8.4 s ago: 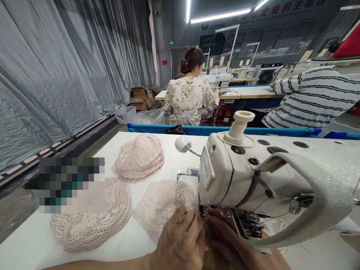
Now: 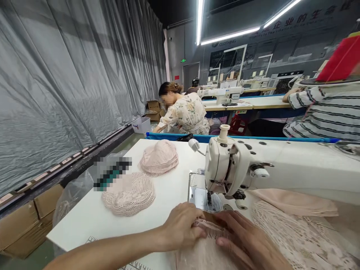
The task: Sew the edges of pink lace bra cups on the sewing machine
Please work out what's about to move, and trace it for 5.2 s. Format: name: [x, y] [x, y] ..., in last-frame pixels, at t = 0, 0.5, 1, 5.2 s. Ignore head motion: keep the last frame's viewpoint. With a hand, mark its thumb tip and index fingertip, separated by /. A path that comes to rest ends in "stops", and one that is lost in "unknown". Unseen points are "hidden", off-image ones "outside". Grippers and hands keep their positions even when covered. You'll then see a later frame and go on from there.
pink lace bra cup with mesh lining: [204, 248] [217, 229] [211, 221] [204, 190]
left hand: [218, 232]/[216, 222] [219, 210]/[223, 214] [220, 208]/[220, 208] [209, 197]/[214, 198]
right hand: [230, 232]/[225, 219] [241, 213]/[233, 211] [234, 221]/[228, 205] [229, 230]/[228, 208]

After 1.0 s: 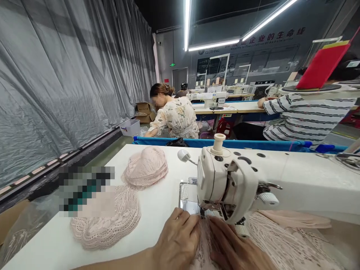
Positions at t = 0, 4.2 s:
pink lace bra cup with mesh lining: [204, 246] [195, 206]
left hand: [213, 228]/[213, 227] [200, 215]/[206, 215]
right hand: [229, 243]/[221, 221] [223, 256]/[222, 225]

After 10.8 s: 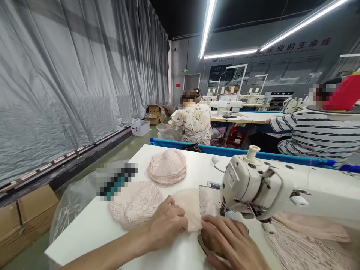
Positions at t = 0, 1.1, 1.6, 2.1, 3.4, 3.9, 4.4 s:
pink lace bra cup piece: [304, 250] [304, 250] outside hidden hidden hidden hidden
right hand: [222, 247]/[215, 225] outside unknown

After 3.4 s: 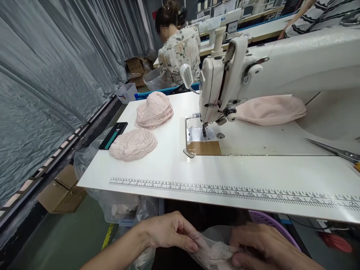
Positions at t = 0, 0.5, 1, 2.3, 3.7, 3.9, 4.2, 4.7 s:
pink lace bra cup piece: [215, 252] [204, 251] [210, 255] [209, 250] [171, 231] [168, 228] [178, 241] [187, 244]
left hand: [215, 249]/[223, 249] [208, 241]/[217, 238] [217, 255]/[218, 253] [215, 265]/[220, 254] [189, 212]/[180, 216] [177, 209]/[175, 211] [189, 249]/[184, 208] [197, 244]/[196, 246]
right hand: [244, 254]/[250, 260] outside/[216, 240] [227, 249]/[234, 257] outside/[224, 249] unknown

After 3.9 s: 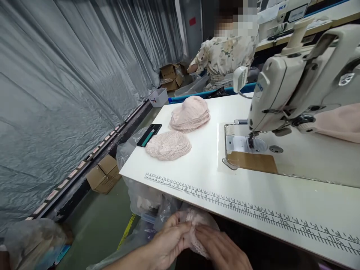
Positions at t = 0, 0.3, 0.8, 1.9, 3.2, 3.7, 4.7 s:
pink lace bra cup piece: [200, 231] [214, 249] [224, 257] [236, 268] [232, 265] outside outside
left hand: [208, 215]/[204, 216] [224, 263]/[214, 216] [233, 261]/[231, 263] [243, 269]/[247, 269] [239, 268]/[242, 267] [239, 267]/outside outside
right hand: [212, 253]/[203, 230] [231, 241]/[233, 255] [241, 258]/[242, 268] [256, 260]/outside [256, 260]/[261, 266] [252, 268]/outside outside

